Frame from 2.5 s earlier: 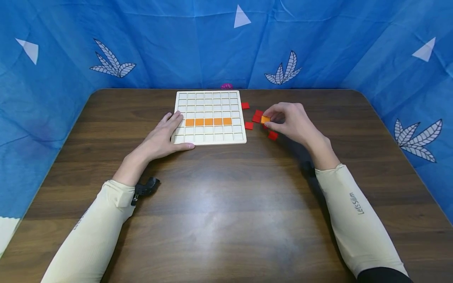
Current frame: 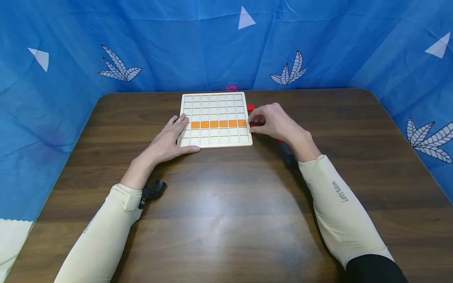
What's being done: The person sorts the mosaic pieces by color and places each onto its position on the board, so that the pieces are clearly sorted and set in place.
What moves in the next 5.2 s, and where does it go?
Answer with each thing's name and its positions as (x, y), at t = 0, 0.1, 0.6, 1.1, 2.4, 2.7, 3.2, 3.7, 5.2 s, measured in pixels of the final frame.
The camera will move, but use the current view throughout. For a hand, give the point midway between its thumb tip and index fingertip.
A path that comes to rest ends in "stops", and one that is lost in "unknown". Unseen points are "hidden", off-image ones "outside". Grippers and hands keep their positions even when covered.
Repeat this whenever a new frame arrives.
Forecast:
red square tile: (253, 127) (253, 127) (254, 128) (254, 126) (231, 127) (218, 129) (201, 132) (193, 135) (194, 133)
right hand: (249, 127) (251, 128) (255, 128) (255, 128) (229, 129) (216, 130) (202, 132) (195, 135) (195, 134)

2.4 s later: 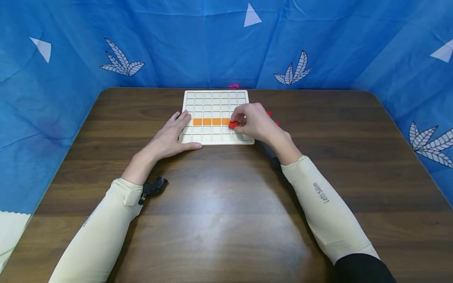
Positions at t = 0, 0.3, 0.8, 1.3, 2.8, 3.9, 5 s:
red square tile: (234, 125) (220, 126) (204, 129) (195, 132) stops
red square tile: (253, 105) (253, 105) (253, 105) (253, 105) (253, 105) (253, 106) (245, 110)
right hand: (232, 127) (218, 128) (204, 129) (197, 132) (197, 131) (251, 106) (241, 108)

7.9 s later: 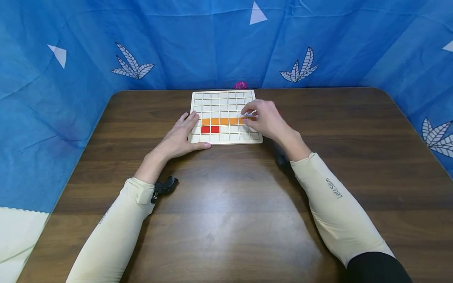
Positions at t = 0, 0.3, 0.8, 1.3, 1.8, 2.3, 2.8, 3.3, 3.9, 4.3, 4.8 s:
red square tile: (272, 116) (272, 116) (273, 117) (270, 116) (262, 116) (241, 119) (226, 127) stops
right hand: (242, 117) (264, 115) (271, 117) (268, 115) (259, 115) (236, 119) (223, 127) (222, 128) (232, 120) (258, 113) (274, 113)

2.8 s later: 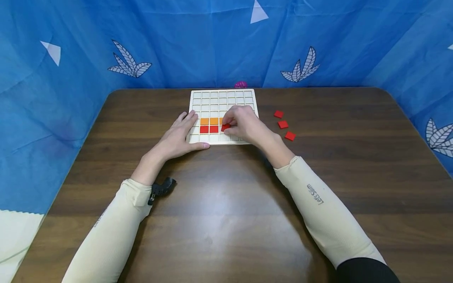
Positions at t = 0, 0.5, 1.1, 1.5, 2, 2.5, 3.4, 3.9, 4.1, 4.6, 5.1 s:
red square tile: (278, 114) (278, 114) (278, 114) (278, 114) (279, 115) (278, 116) (278, 115) (275, 115) (271, 114) (248, 117) (238, 124)
right hand: (222, 128) (222, 129) (232, 121) (258, 113) (274, 114) (277, 115) (276, 113) (273, 113) (269, 113) (245, 118) (234, 125)

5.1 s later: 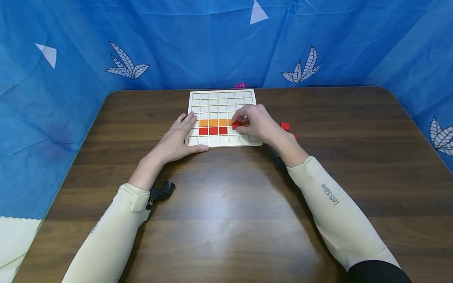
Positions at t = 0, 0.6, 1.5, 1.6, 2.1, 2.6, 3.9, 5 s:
red square tile: (285, 126) (285, 126) (286, 125) (286, 125) (286, 125) (285, 124) (246, 126) (243, 129)
right hand: (233, 126) (230, 130) (253, 124) (260, 122) (286, 121) (287, 123) (245, 127) (243, 132)

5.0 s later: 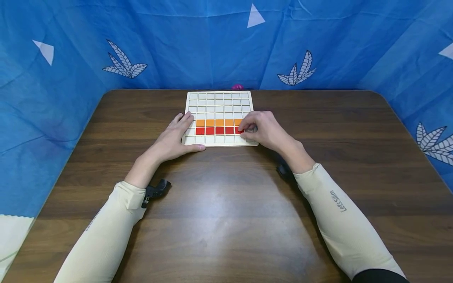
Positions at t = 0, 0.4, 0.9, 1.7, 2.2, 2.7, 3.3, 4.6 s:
red square tile: (285, 139) (285, 139) (285, 139) (285, 139) (286, 137) (284, 132) (259, 124) (248, 129)
right hand: (240, 133) (245, 130) (271, 128) (288, 133) (286, 137) (285, 131) (259, 124) (246, 131)

